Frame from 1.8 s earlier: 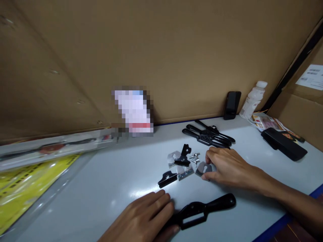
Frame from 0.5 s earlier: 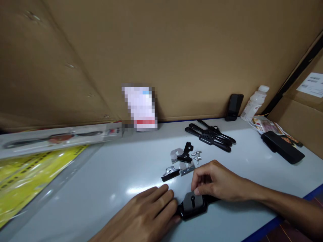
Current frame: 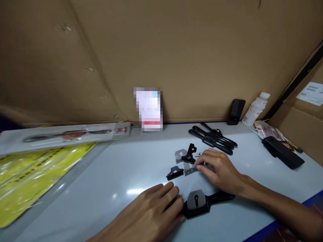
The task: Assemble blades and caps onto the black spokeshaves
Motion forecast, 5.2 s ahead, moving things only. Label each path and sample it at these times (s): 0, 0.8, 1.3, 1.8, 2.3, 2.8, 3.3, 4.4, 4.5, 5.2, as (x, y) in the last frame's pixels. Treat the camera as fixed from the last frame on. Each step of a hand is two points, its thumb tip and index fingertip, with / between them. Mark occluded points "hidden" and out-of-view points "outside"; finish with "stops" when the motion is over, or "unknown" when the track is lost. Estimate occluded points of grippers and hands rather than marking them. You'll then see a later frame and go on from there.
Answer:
black spokeshave cap: (175, 173) (191, 169) (198, 180) (195, 201) (193, 209) (194, 210) (199, 223) (192, 207) (193, 206) (197, 203)
right hand: (196, 166)/(195, 170) (188, 170)/(186, 167) (198, 186)/(202, 178) (195, 194)/(195, 198) (193, 202)/(191, 196) (192, 207)/(192, 210) (200, 189)/(205, 193) (194, 198)/(188, 210) (196, 200)/(190, 211) (210, 162)/(198, 164)

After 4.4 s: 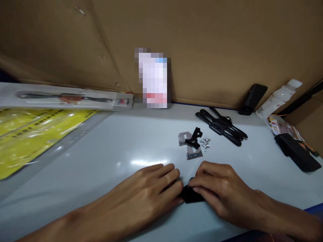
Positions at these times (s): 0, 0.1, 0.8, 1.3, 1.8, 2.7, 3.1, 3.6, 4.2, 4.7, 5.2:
black spokeshave body: (192, 195) (193, 194) (198, 191) (198, 192) (199, 192) (200, 191) (200, 190) (200, 190) (200, 190) stops
black spokeshave cap: (192, 193) (193, 192) (198, 190) (198, 190) (199, 190) (200, 188) (200, 188) (200, 188) (200, 188) (200, 188) (199, 190)
small silver screw: hidden hidden hidden (204, 153) (204, 162) (207, 168) (207, 165) (207, 167) (214, 169) (206, 173) (195, 179)
left hand: (183, 190)/(175, 198) (183, 189)/(176, 197) (182, 193)/(179, 192) (184, 192)/(179, 191) (174, 189)/(194, 184) (175, 189)/(196, 183) (176, 189)/(196, 183) (174, 188)/(196, 182) (174, 188)/(197, 183) (175, 188)/(197, 182) (182, 192)/(194, 186)
right hand: (195, 185)/(188, 195) (197, 187)/(189, 197) (215, 150)/(202, 151) (205, 156)/(204, 154) (207, 164)/(209, 161) (210, 170)/(210, 166) (213, 167)/(212, 170) (210, 168)/(209, 171) (218, 172)/(210, 170) (223, 167)/(218, 171) (196, 178)/(195, 183)

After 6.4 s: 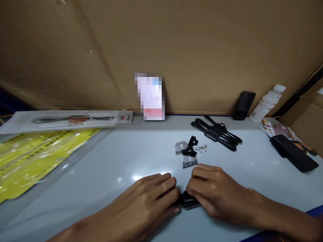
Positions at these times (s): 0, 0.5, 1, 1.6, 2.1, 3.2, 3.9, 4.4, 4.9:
right hand: (191, 188)/(191, 200) (191, 185)/(191, 192) (185, 194)/(196, 204) (185, 195)/(196, 203) (185, 195)/(190, 205) (191, 180)/(210, 196) (195, 191)/(192, 195) (199, 201)/(204, 193) (204, 203)/(203, 202)

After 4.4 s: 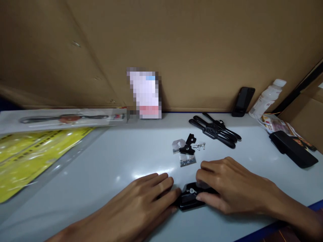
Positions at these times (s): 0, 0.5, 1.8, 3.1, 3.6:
black spokeshave cap: (191, 197) (189, 194) (190, 190) stops
left hand: (173, 198)/(178, 202) (177, 199)/(179, 203) (177, 197)/(171, 205) (179, 198)/(174, 206) (176, 195)/(175, 204)
right hand: (197, 200)/(202, 191) (203, 201)/(202, 201) (204, 188)/(206, 194) (203, 178)/(209, 188) (198, 184)/(208, 191)

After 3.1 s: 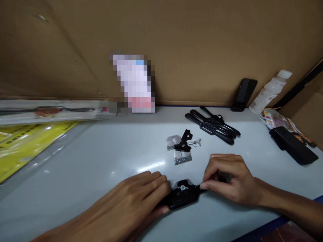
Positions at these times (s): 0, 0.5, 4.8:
black spokeshave body: (183, 196) (183, 196) (253, 132)
right hand: (199, 178)/(205, 188) (192, 185)/(203, 191) (208, 156)/(209, 152)

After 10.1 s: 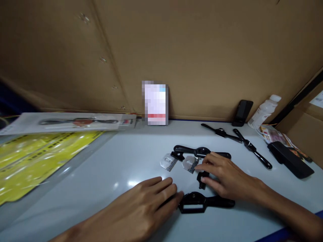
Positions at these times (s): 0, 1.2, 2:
black spokeshave cap: (202, 179) hidden (223, 191)
slotted steel blade: (190, 164) (203, 182) (205, 174)
left hand: (174, 201)/(182, 199) (173, 201)/(183, 199) (169, 207)/(182, 202)
right hand: (201, 177)/(192, 170) (204, 191)/(200, 182) (205, 178)/(201, 172)

